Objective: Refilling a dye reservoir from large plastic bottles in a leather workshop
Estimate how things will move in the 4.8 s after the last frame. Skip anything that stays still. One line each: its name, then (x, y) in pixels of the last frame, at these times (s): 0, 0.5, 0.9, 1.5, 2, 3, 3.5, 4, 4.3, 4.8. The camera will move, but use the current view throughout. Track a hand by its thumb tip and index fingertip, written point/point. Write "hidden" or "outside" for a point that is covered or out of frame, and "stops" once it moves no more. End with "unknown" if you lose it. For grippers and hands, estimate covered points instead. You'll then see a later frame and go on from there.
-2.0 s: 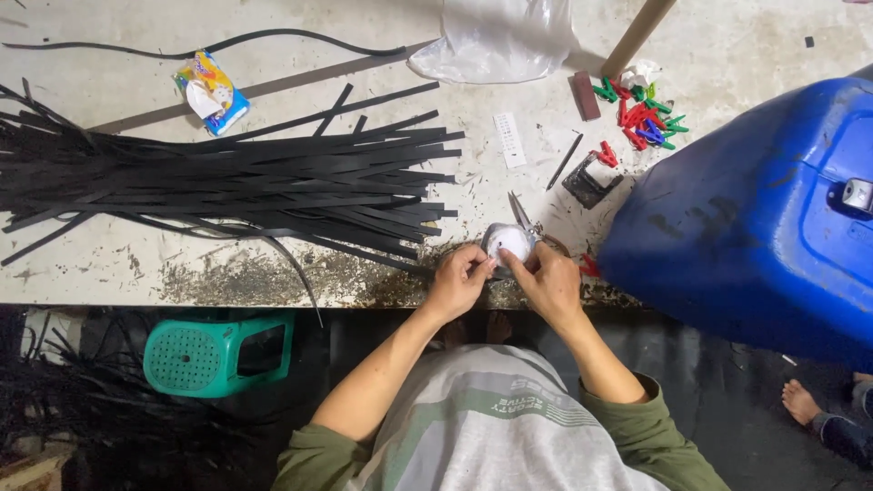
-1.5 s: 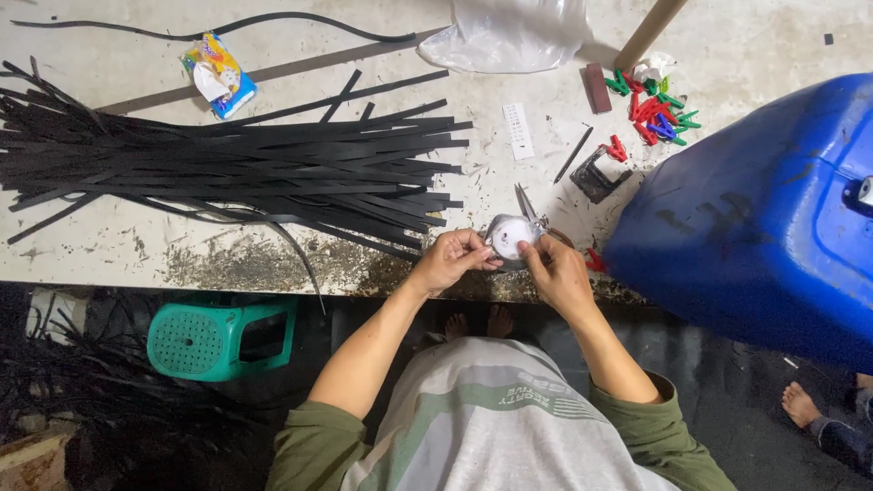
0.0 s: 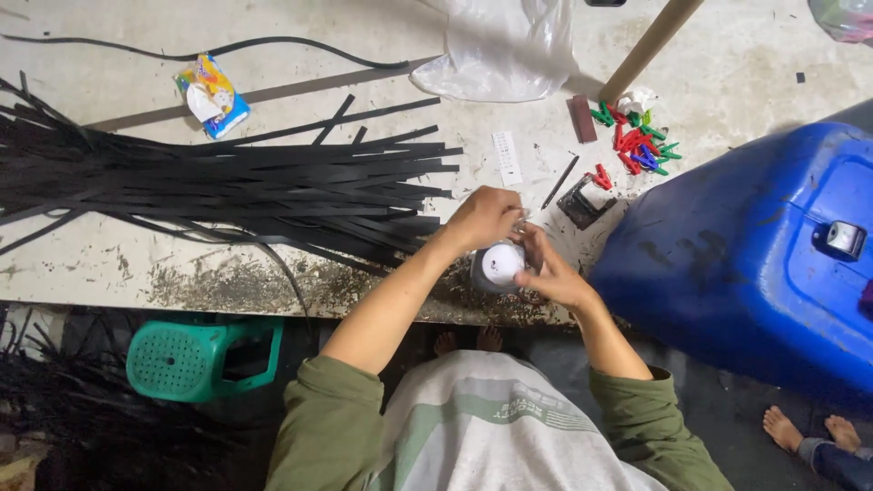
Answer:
clear plastic seal strip: (520, 225) (520, 230) (531, 223) (488, 340) (484, 336) (519, 326) (522, 340) hidden hidden hidden
left hand: (516, 218)/(515, 223) (479, 281)/(494, 213) (507, 300)/(500, 238) (514, 293)/(487, 237) (521, 291)/(481, 246) (521, 335)/(525, 307) (542, 341)/(541, 328) (501, 320)/(506, 312) (518, 297)/(492, 241) (516, 293)/(504, 239)
right hand: (500, 280)/(515, 225) (509, 224)/(512, 226) (541, 220)/(542, 229) (498, 360)/(507, 364) (489, 347)/(505, 352) (537, 337)/(564, 313) (550, 347)/(529, 330) (577, 332)/(583, 345) (607, 358)/(605, 345) (622, 351)/(625, 354)

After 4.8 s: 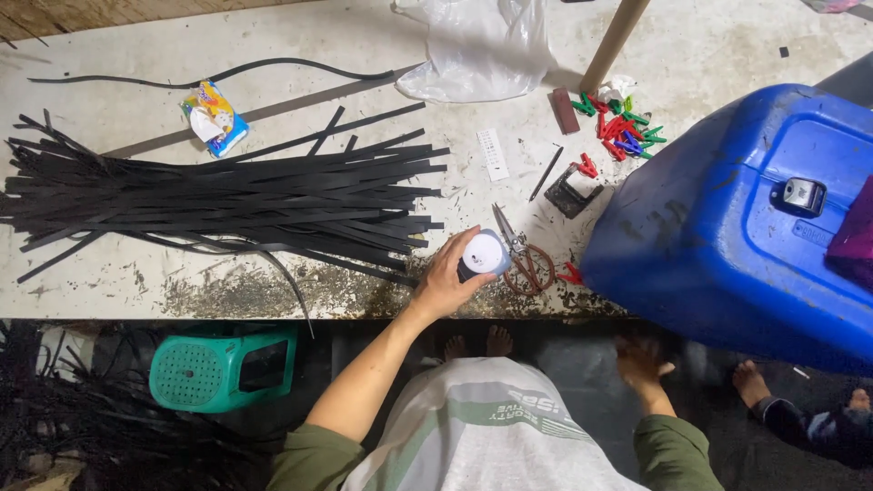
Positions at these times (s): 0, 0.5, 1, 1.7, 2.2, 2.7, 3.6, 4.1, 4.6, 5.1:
white bottle cap: (482, 252) (482, 255) (483, 244) (482, 248) (482, 248) (467, 223) (424, 260) (420, 262) (394, 278) (458, 313)
left hand: (490, 282)/(475, 230) (481, 279)/(496, 234) (500, 266)/(470, 222) (481, 271)/(482, 230) (478, 270)/(484, 230) (481, 247)/(459, 221) (439, 283)/(416, 238) (438, 286)/(411, 243) (387, 309)/(407, 255) (451, 347)/(463, 294)
right hand: (619, 341)/(624, 345) (481, 291)/(498, 215) (469, 281)/(486, 231) (470, 282)/(487, 229) (471, 280)/(487, 229) (469, 285)/(487, 233) (467, 288)/(487, 228) (458, 286)/(476, 235) (460, 286)/(481, 234) (463, 284)/(483, 230)

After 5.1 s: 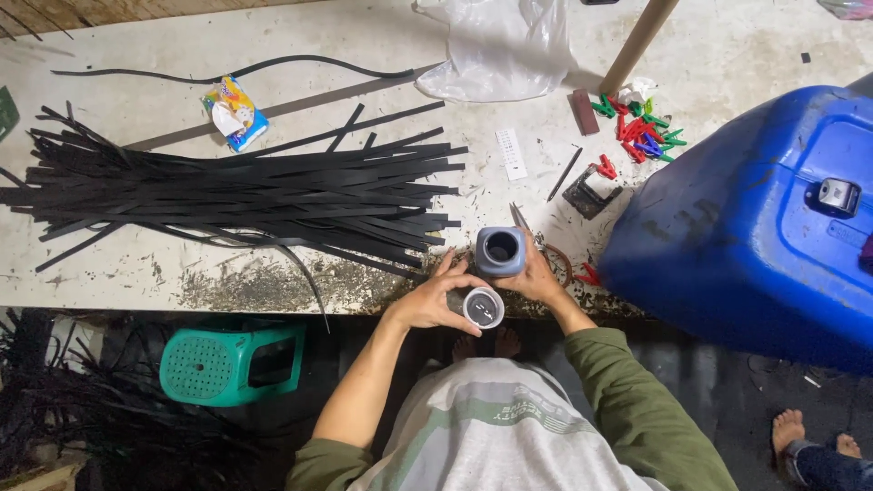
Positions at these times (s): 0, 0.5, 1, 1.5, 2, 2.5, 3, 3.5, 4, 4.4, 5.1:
grey plastic dye bottle: (499, 254) (498, 254) (513, 266) (661, 343) outside outside outside outside outside outside outside
white bottle cap: (483, 308) (481, 317) (447, 319) (576, 318) outside outside outside outside outside outside outside
left hand: (476, 341)/(487, 290) (477, 353)/(488, 299) (445, 357)/(456, 295) (572, 370)/(587, 285) (857, 398)/outside outside outside outside outside outside outside
right hand: (484, 281)/(505, 227) (485, 281)/(502, 230) (497, 299)/(530, 246) (613, 365)/(706, 319) outside outside outside outside outside outside outside

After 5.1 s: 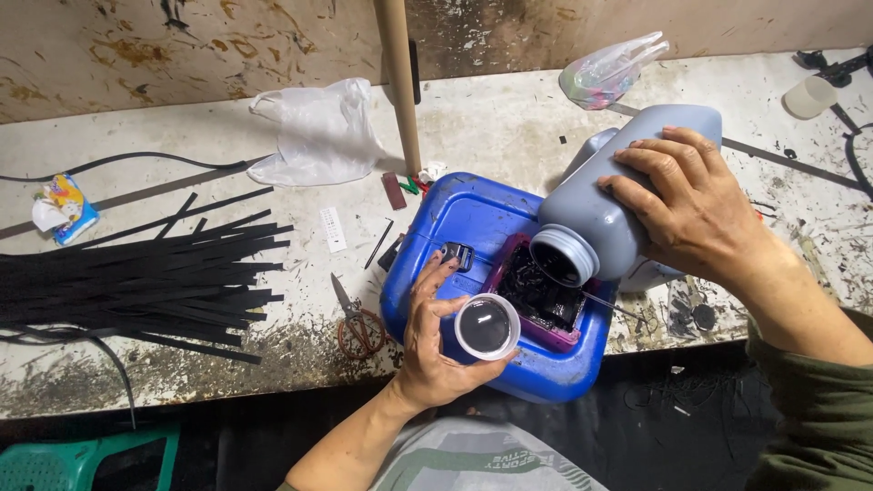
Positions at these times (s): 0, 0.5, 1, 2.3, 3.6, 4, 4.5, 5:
grey plastic dye bottle: (625, 195) (625, 191) (625, 185) (629, 181) (636, 178) (637, 178) (637, 180) (629, 192)
right hand: (615, 207)/(606, 175) (617, 201)/(598, 183) (613, 201)/(595, 185) (610, 200)/(594, 193) (623, 191)/(599, 187) (629, 188)/(603, 183) (631, 192)/(606, 185) (622, 206)/(609, 182)

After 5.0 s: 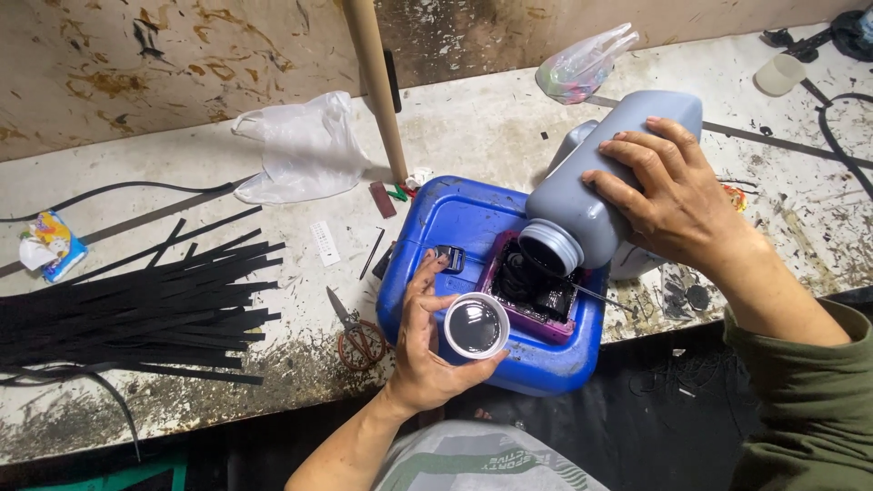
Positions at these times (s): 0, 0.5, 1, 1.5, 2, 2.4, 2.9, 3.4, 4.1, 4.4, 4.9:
grey plastic dye bottle: (608, 180) (598, 193) (597, 196) (595, 201) (595, 197) (597, 199) (594, 201) stops
white bottle cap: (476, 326) (472, 322) (474, 317) (477, 289) (446, 290) (440, 298) (445, 305) stops
thin stirring stick: (600, 297) (600, 297) (600, 297) (600, 297) (600, 297) (600, 297) (600, 297) (603, 299) (511, 274) (531, 263) (536, 231)
left hand: (502, 354)/(459, 302) (497, 355)/(458, 299) (498, 348)/(458, 293) (499, 328)/(460, 265) (465, 324)/(435, 264) (455, 329)/(428, 278) (550, 348)/(527, 310) (607, 308)/(611, 301) (498, 275)/(509, 267) (515, 241)/(519, 250) (543, 178)/(527, 204)
right hand: (604, 194)/(589, 172) (594, 224)/(593, 168) (593, 227)/(590, 171) (592, 227)/(591, 171) (596, 228)/(595, 170) (595, 232)/(597, 171) (590, 231)/(594, 170) (592, 220)/(594, 171) stops

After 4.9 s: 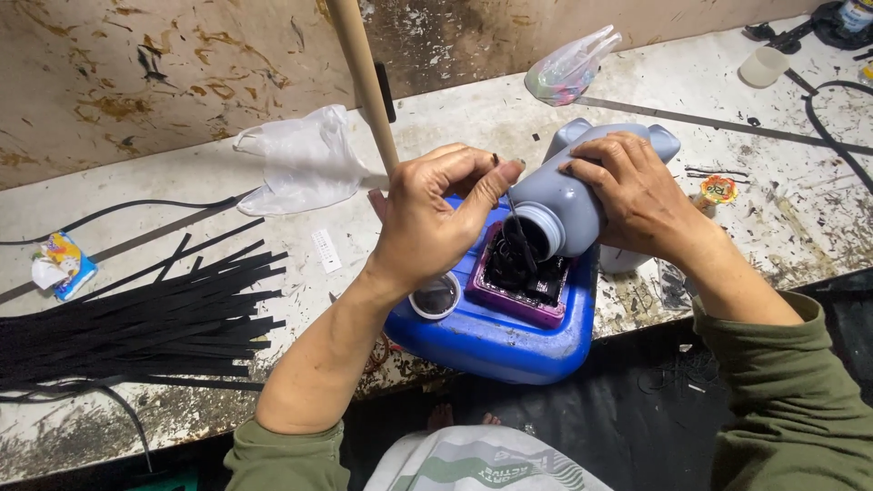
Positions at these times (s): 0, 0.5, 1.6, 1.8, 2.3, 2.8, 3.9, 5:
grey plastic dye bottle: (573, 195) (571, 196) (599, 193) (619, 174) (670, 158) (700, 168) (674, 293) (640, 283)
thin stirring stick: (516, 215) (510, 211) (506, 202) (510, 208) (516, 223) (522, 240) (516, 222) (516, 222)
left hand: (517, 164)/(505, 190) (515, 154)/(502, 183) (511, 164)/(499, 192) (519, 172)/(495, 200) (531, 195)/(520, 204) (544, 215)/(526, 223) (493, 330)/(462, 294) (454, 308)/(383, 281)
right hand: (572, 210)/(563, 164) (569, 215)/(561, 162) (596, 228)/(609, 150) (607, 224)/(640, 128) (639, 207)/(687, 109) (661, 218)/(729, 113) (630, 300)/(705, 275) (607, 299)/(669, 284)

